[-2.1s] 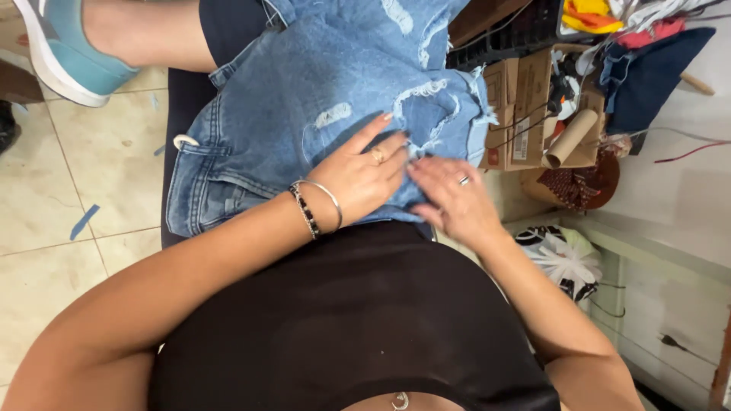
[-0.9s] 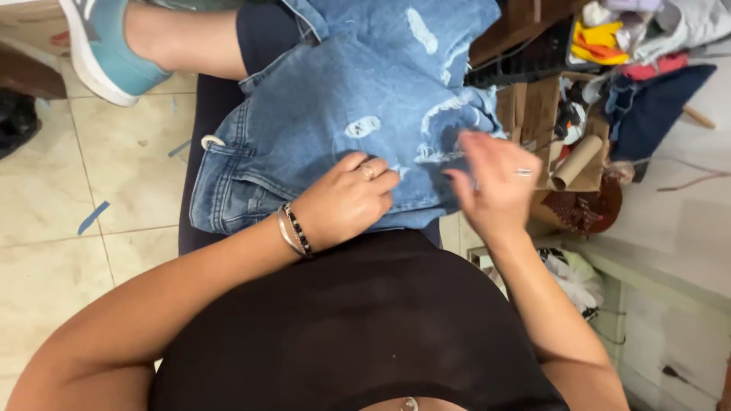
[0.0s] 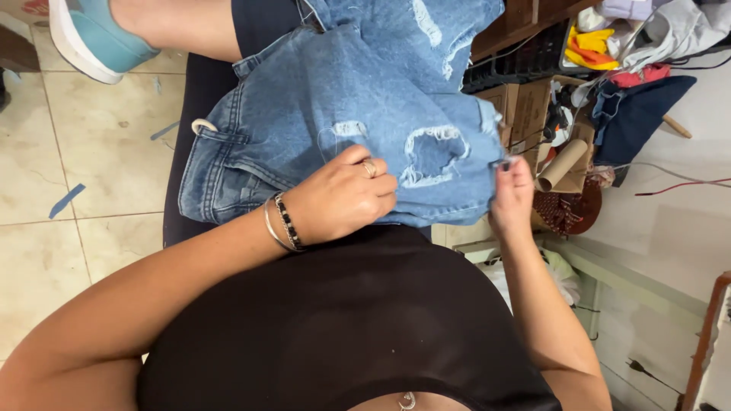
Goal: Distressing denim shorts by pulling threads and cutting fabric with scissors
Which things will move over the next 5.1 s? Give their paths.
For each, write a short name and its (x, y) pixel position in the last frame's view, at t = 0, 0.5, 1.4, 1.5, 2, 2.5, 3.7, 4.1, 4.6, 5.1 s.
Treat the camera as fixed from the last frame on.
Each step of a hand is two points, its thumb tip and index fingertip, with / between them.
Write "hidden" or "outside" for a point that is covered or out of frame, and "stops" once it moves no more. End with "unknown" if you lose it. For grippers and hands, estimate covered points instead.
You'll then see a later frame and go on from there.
blue ripped denim shorts: (354, 105) (362, 102) (371, 101) (370, 98) (390, 90) (383, 87) (350, 91) (353, 154) (334, 123) (328, 90)
left hand: (391, 210)/(378, 202) (398, 212)/(389, 192) (396, 196)/(418, 161) (398, 194)/(418, 163) (426, 79)/(403, 75) (415, 131)/(450, 84) (397, 137)/(432, 76) (383, 180)/(407, 132) (381, 157)/(402, 99) (391, 104)/(413, 74)
right hand: (499, 162)/(495, 169) (419, 191)/(418, 176) (498, 95)/(505, 98) (490, 101)/(488, 105) (494, 90)/(483, 107) (506, 93)/(528, 83) (447, 88)/(444, 90) (626, 31)/outside outside unknown

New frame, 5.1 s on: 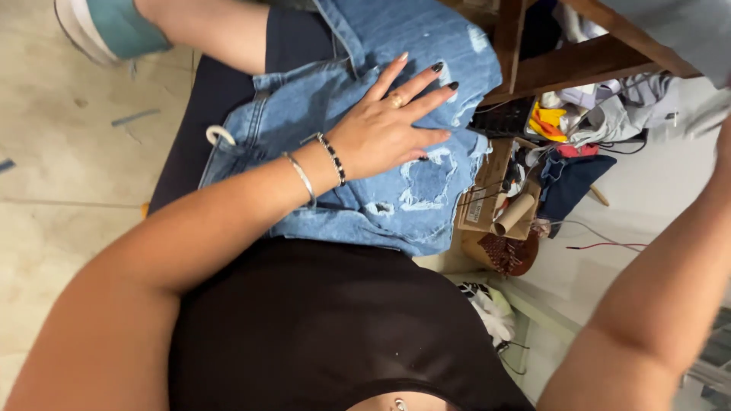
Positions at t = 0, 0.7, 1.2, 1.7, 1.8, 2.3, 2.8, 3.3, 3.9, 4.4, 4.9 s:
silver metal scissors: hidden (496, 139) (503, 132) (468, 171) (465, 171) (471, 170) (472, 175) (473, 171) (472, 166) (455, 148) (475, 157)
left hand: (422, 156)/(449, 134) (410, 166)/(441, 128) stops

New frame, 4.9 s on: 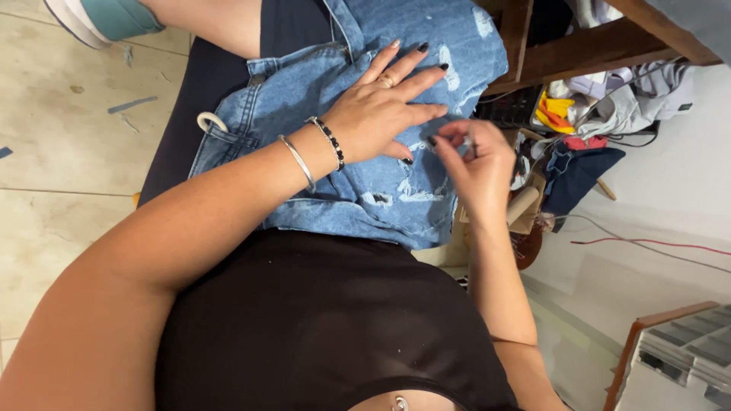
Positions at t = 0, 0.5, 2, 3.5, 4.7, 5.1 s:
silver metal scissors: (472, 148) (451, 171) (456, 160) (467, 150) (478, 159) (480, 155)
left hand: (404, 160)/(444, 110) (406, 158)/(446, 119) (404, 156)/(437, 118) (395, 156)/(431, 118) (383, 157)/(419, 115) (383, 155)/(418, 115)
right hand: (439, 137)/(444, 133) (416, 175)/(426, 147) (422, 153)/(429, 135) (436, 146)/(451, 139) (429, 138)/(443, 135) (423, 136)/(439, 136)

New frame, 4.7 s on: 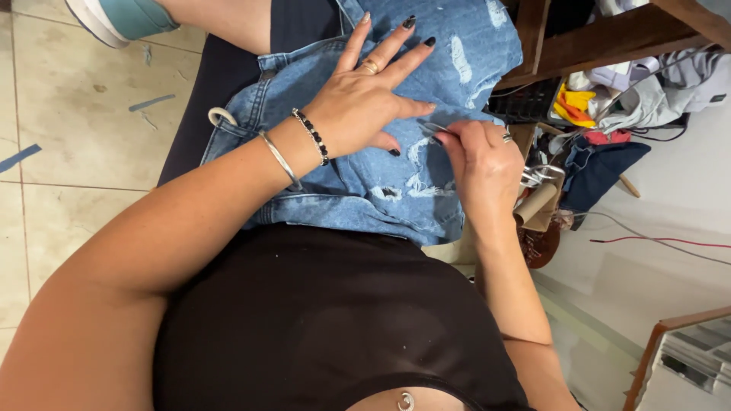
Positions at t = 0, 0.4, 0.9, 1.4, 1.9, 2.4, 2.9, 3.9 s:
blue ripped denim shorts: (375, 118) (375, 116) (374, 118) (374, 117) (372, 115) (384, 114) (390, 116) (380, 119)
silver metal scissors: (489, 154) (492, 150) (491, 147) (443, 138) (450, 137) (457, 137) (459, 148) (464, 170)
left hand: (392, 153)/(429, 110) (392, 151)/(428, 109) (390, 151)/(428, 108) (390, 150)/(428, 110) (404, 132)/(408, 104) (393, 144)/(357, 137) (402, 127)/(367, 130) (394, 130)/(369, 145)
right hand: (438, 133)/(453, 130) (433, 131)/(449, 131) (432, 132)/(450, 135) (420, 134)/(426, 129) (520, 136)/(493, 141) (423, 138)/(437, 118) (461, 137)/(447, 129) (431, 148)/(434, 143)

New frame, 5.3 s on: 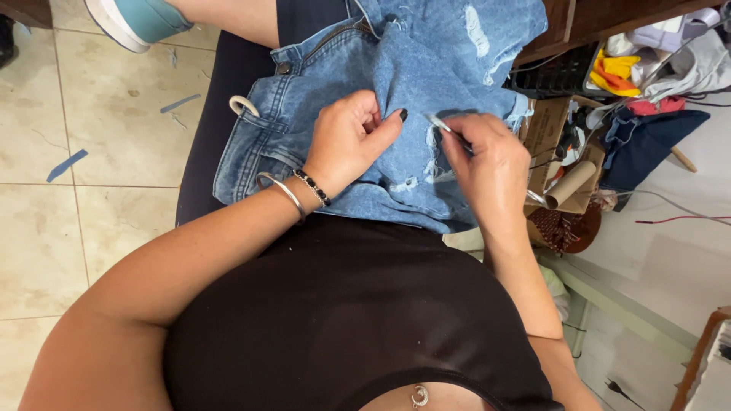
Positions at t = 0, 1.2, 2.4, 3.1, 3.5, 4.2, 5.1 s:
silver metal scissors: (480, 154) (482, 151) (481, 149) (488, 143) (451, 157) (474, 142) (476, 147)
right hand: (442, 131)/(445, 129) (433, 130)/(446, 123) (429, 124)/(446, 122) (435, 127)/(450, 119) (408, 163)/(417, 145) (440, 132)/(444, 123) (424, 129)/(438, 125)

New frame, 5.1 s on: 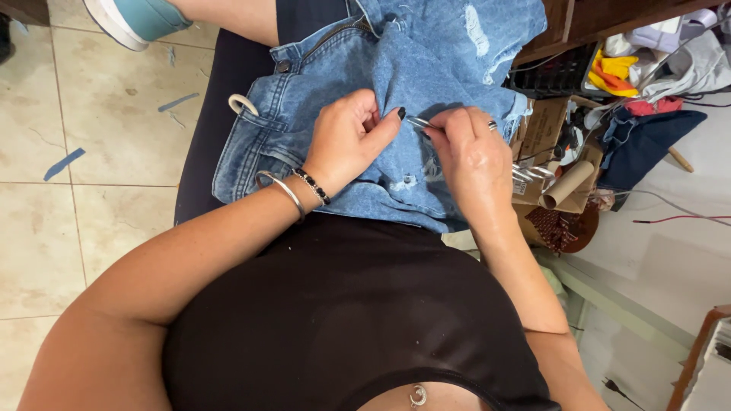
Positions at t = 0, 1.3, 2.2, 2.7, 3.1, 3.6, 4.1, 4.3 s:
silver metal scissors: (475, 147) (469, 141) (488, 147) (438, 143) (471, 138) (483, 189) (437, 143) (456, 148)
left hand: (399, 115)/(376, 132) (398, 115)/(375, 132) (397, 115)/(375, 132) (398, 115)/(375, 131) (404, 130)/(373, 137) stops
right hand: (424, 129)/(438, 125) (437, 132)/(444, 127) (440, 138)/(452, 131) (414, 128)/(417, 123) (443, 130)/(447, 118) (445, 180)/(454, 191) (413, 133)/(413, 129) (419, 147)/(426, 142)

